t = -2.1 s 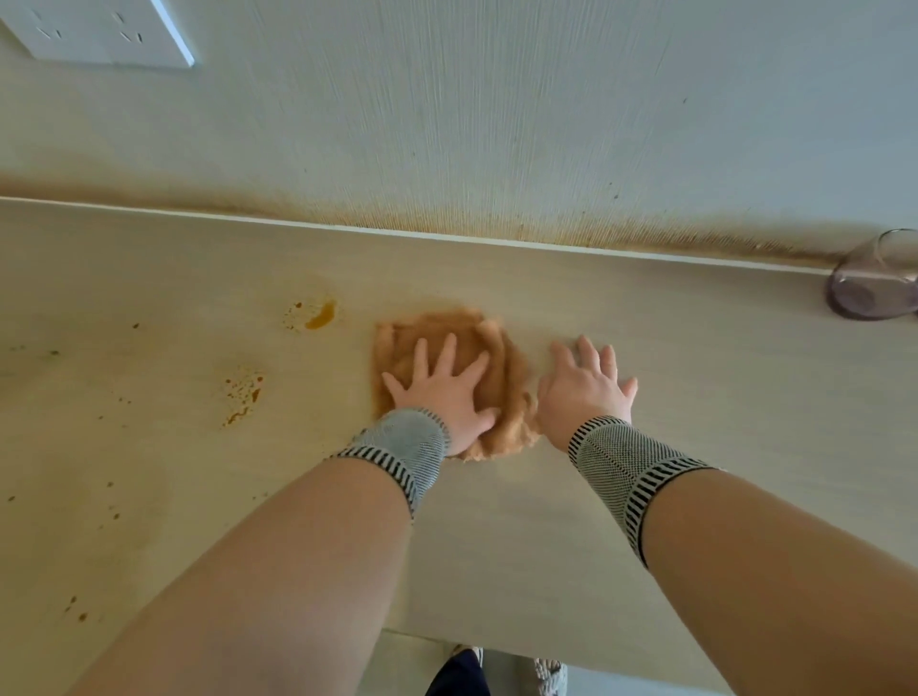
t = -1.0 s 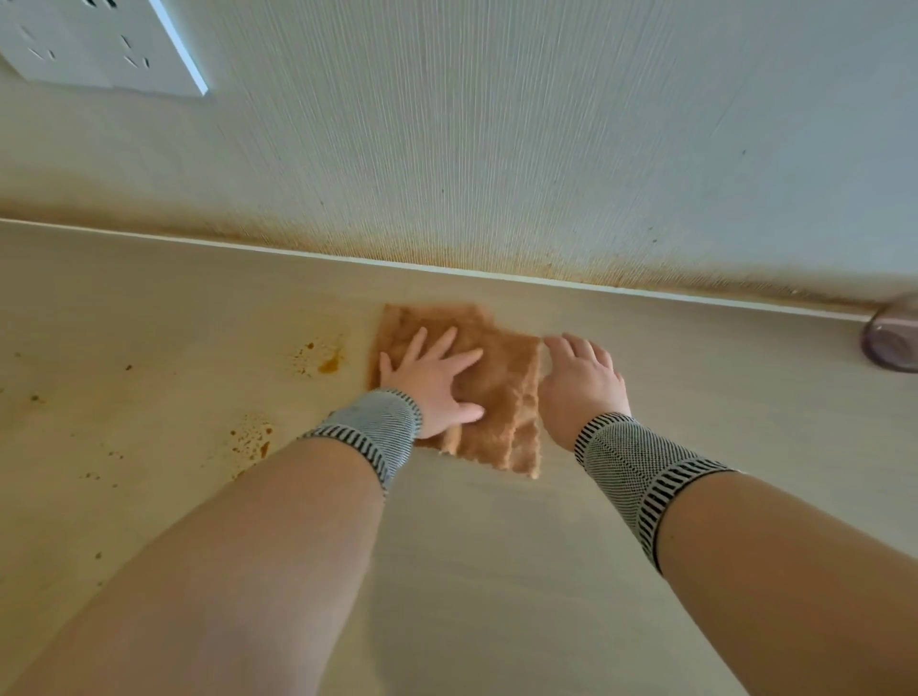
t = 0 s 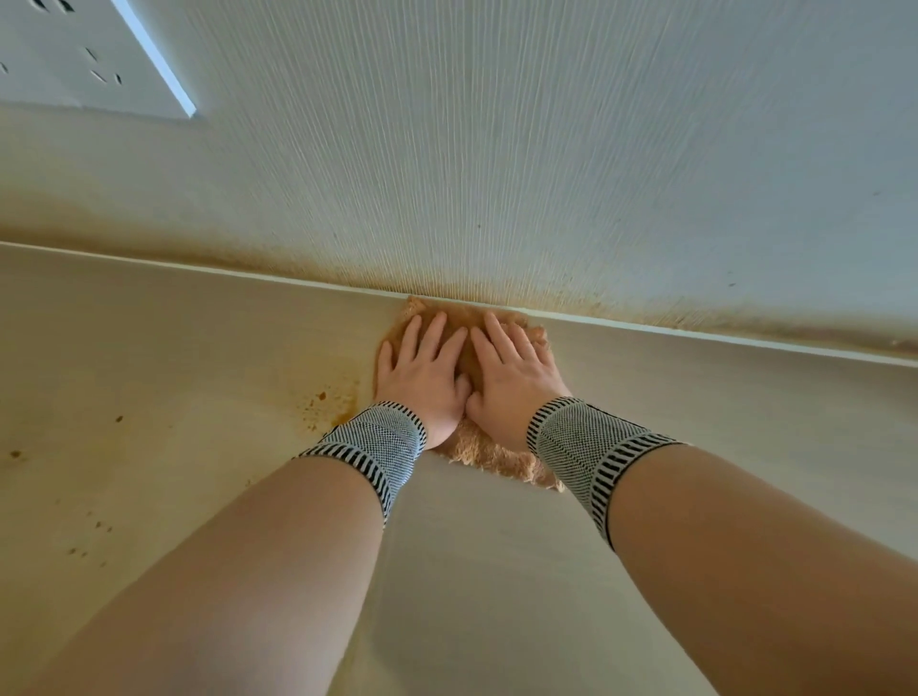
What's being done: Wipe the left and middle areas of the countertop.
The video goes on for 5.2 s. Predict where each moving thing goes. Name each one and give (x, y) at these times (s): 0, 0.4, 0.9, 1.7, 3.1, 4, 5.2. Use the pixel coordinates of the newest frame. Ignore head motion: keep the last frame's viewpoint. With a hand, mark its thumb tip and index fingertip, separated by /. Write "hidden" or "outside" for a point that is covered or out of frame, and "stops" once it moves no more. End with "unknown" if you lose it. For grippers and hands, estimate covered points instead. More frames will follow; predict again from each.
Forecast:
orange-brown cleaning cloth: (469, 385) (467, 385) (467, 495) (461, 384) (606, 401) (455, 387) (440, 520)
left hand: (464, 367)/(462, 320) (461, 369)/(458, 322) (445, 479)/(453, 418) (446, 367)/(453, 315) (596, 402)/(591, 344) (438, 380)/(446, 324) (404, 526)/(413, 441)
right hand: (467, 382)/(474, 322) (466, 383)/(470, 324) (465, 495)/(466, 423) (463, 367)/(470, 317) (609, 399)/(607, 345) (448, 382)/(458, 332) (447, 535)/(446, 459)

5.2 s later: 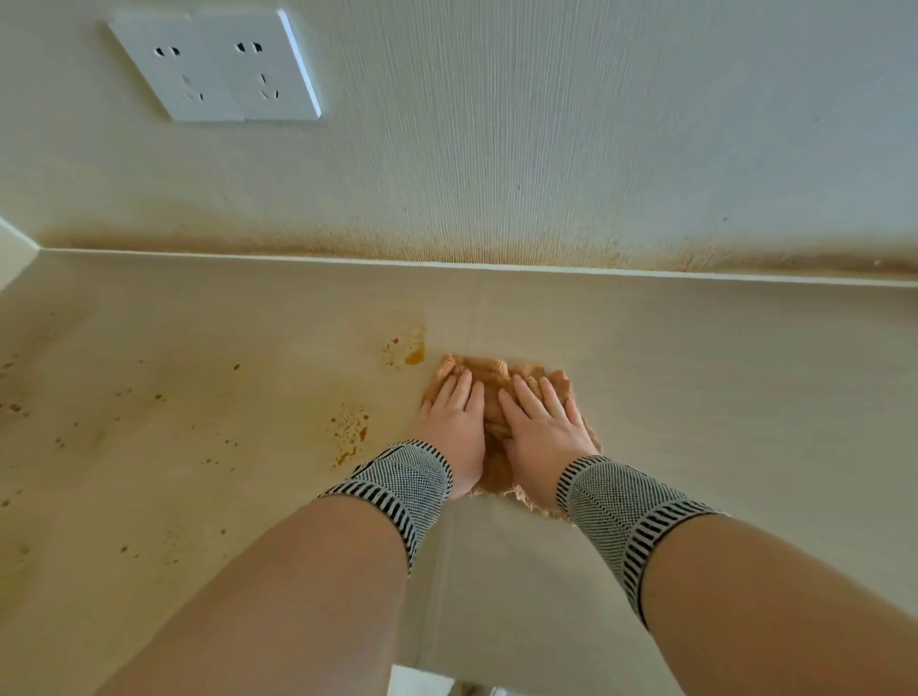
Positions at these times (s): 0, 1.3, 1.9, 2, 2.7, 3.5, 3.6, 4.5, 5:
orange-brown cleaning cloth: (501, 429) (494, 422) (494, 448) (495, 420) (499, 334) (480, 555) (476, 578) (467, 531) (501, 355)
left hand: (471, 435)/(474, 368) (467, 431)/(474, 365) (470, 456)/(473, 381) (470, 429)/(476, 360) (483, 344)/(483, 289) (455, 575)/(450, 491) (452, 604)/(447, 513) (443, 548)/(453, 461) (484, 365)/(487, 304)
right hand: (509, 438)/(502, 379) (488, 432)/(495, 374) (495, 453)/(494, 393) (499, 429)/(497, 370) (499, 338)/(503, 296) (485, 577)/(480, 501) (481, 605)/(476, 524) (478, 541)/(475, 468) (501, 359)/(504, 311)

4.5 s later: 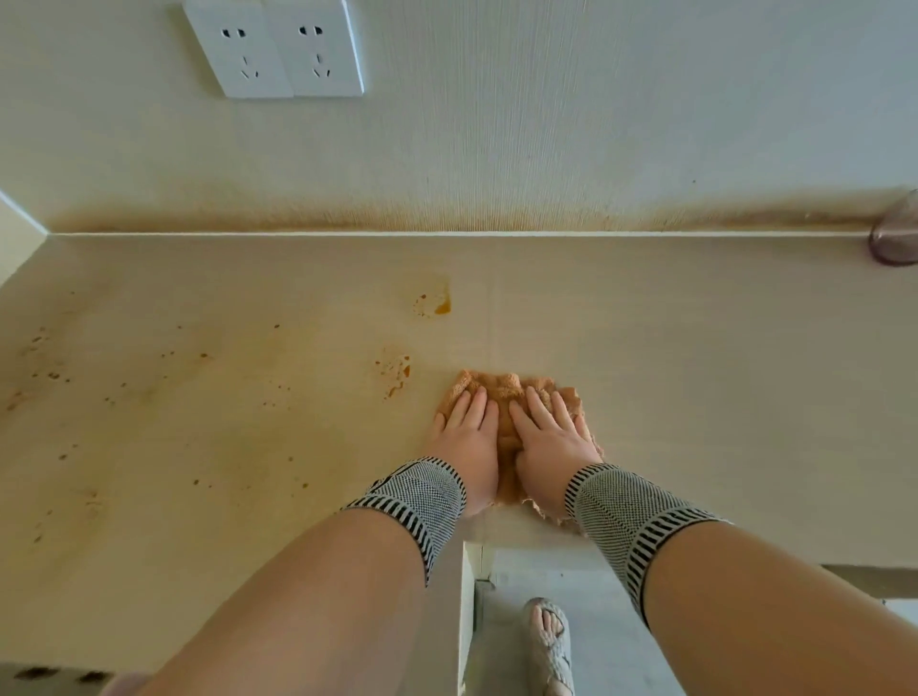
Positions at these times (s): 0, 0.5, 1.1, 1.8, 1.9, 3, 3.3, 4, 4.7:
orange-brown cleaning cloth: (509, 442) (517, 305) (520, 285) (522, 430) (523, 451) (576, 460) (588, 455) (513, 489) (565, 477)
left hand: (490, 457)/(491, 387) (502, 315)/(501, 264) (509, 294)/(502, 248) (508, 451)/(500, 384) (504, 472)/(498, 403) (441, 521)/(421, 454) (427, 526)/(423, 455) (415, 546)/(424, 461) (408, 542)/(397, 455)
right hand: (520, 447)/(510, 391) (519, 307)/(516, 268) (523, 289)/(517, 254) (528, 448)/(522, 392) (528, 469)/(519, 410) (521, 459)/(529, 417) (537, 464)/(556, 413) (485, 538)/(454, 450) (517, 483)/(516, 438)

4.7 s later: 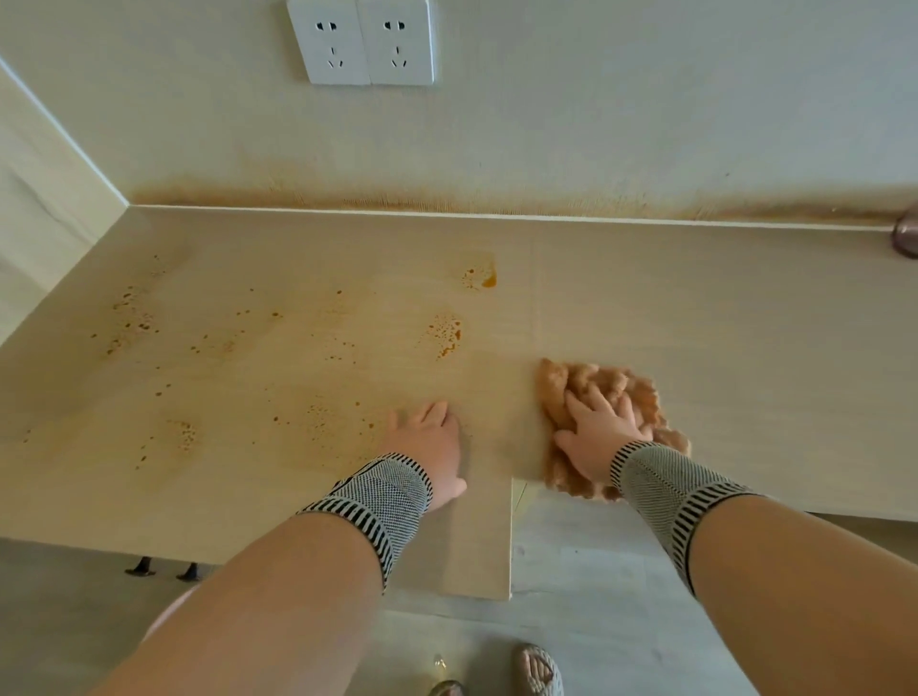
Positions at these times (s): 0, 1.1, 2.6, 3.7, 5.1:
orange-brown cleaning cloth: (604, 428) (582, 330) (550, 414) (568, 431) (549, 439)
left hand: (464, 475)/(453, 403) (514, 296)/(509, 328) (459, 468)/(450, 410) (465, 482)/(452, 409) (414, 514)/(413, 440)
right hand: (561, 430)/(558, 394) (640, 281)/(655, 285) (495, 434)/(489, 401) (552, 462)/(536, 400) (526, 481)/(518, 414)

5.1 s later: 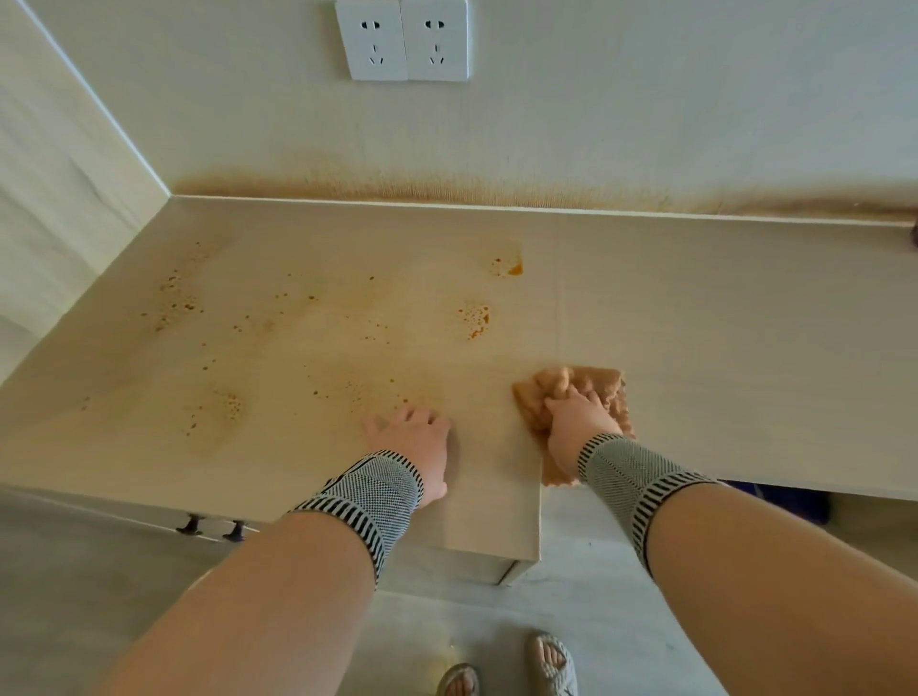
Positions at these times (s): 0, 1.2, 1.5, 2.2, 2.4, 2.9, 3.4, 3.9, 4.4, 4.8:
orange-brown cleaning cloth: (574, 416) (535, 447) (510, 466) (457, 509) (513, 476) (495, 463) (488, 459) (449, 463) (435, 456) (521, 413)
left hand: (447, 482)/(444, 415) (424, 500)/(408, 428) (401, 521)/(387, 443) (396, 528)/(388, 450) (368, 522)/(342, 447) (332, 518)/(332, 458) (307, 517)/(324, 462) (303, 501)/(313, 457) (291, 488)/(300, 478) (322, 455)/(318, 465)
right hand: (552, 455)/(544, 394) (515, 467)/(499, 413) (486, 500)/(467, 448) (424, 579)/(395, 485) (471, 476)/(478, 431) (453, 466)/(473, 420) (439, 482)/(466, 419) (388, 499)/(414, 422) (388, 479)/(397, 415) (485, 418)/(507, 380)

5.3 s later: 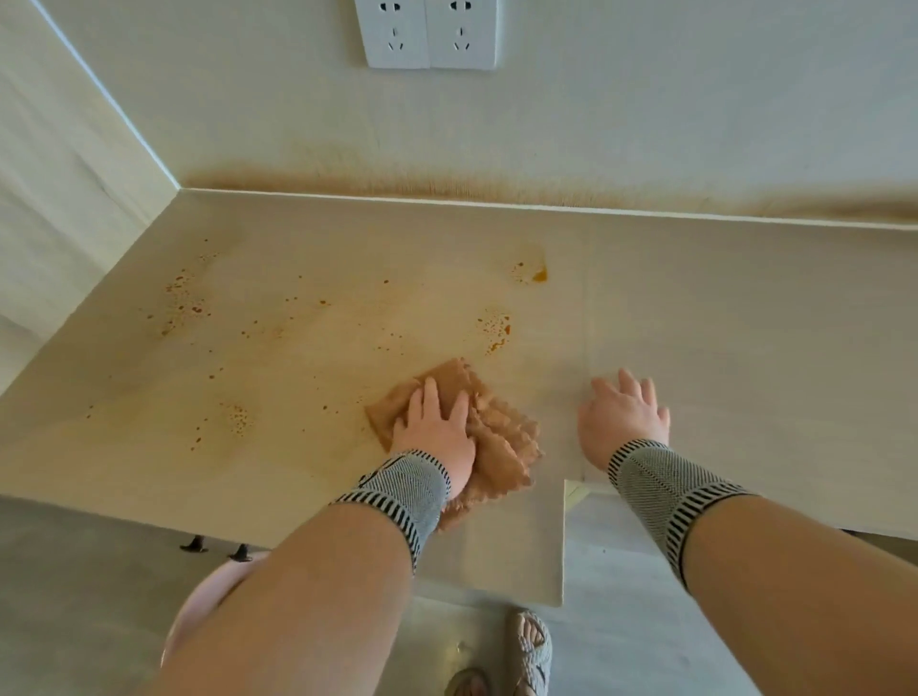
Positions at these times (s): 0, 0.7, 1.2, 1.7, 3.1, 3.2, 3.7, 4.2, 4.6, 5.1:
orange-brown cleaning cloth: (456, 435) (517, 425) (537, 414) (519, 389) (501, 324) (481, 304) (503, 283) (497, 269) (564, 266) (514, 249)
left hand: (465, 432)/(460, 386) (536, 436)/(549, 393) (549, 423)/(569, 380) (538, 398)/(551, 357) (515, 329)/(535, 303) (496, 307)/(507, 282) (521, 285)/(527, 259) (515, 268)/(522, 244) (569, 240)/(581, 229) (502, 233)/(506, 208)
right hand: (592, 405)/(594, 379) (603, 401)/(596, 365) (612, 380)/(590, 362) (587, 368)/(598, 335) (601, 324)/(605, 301) (606, 317)/(609, 297) (606, 289)/(596, 275) (602, 274)/(595, 262) (586, 246)/(584, 225) (530, 229)/(533, 217)

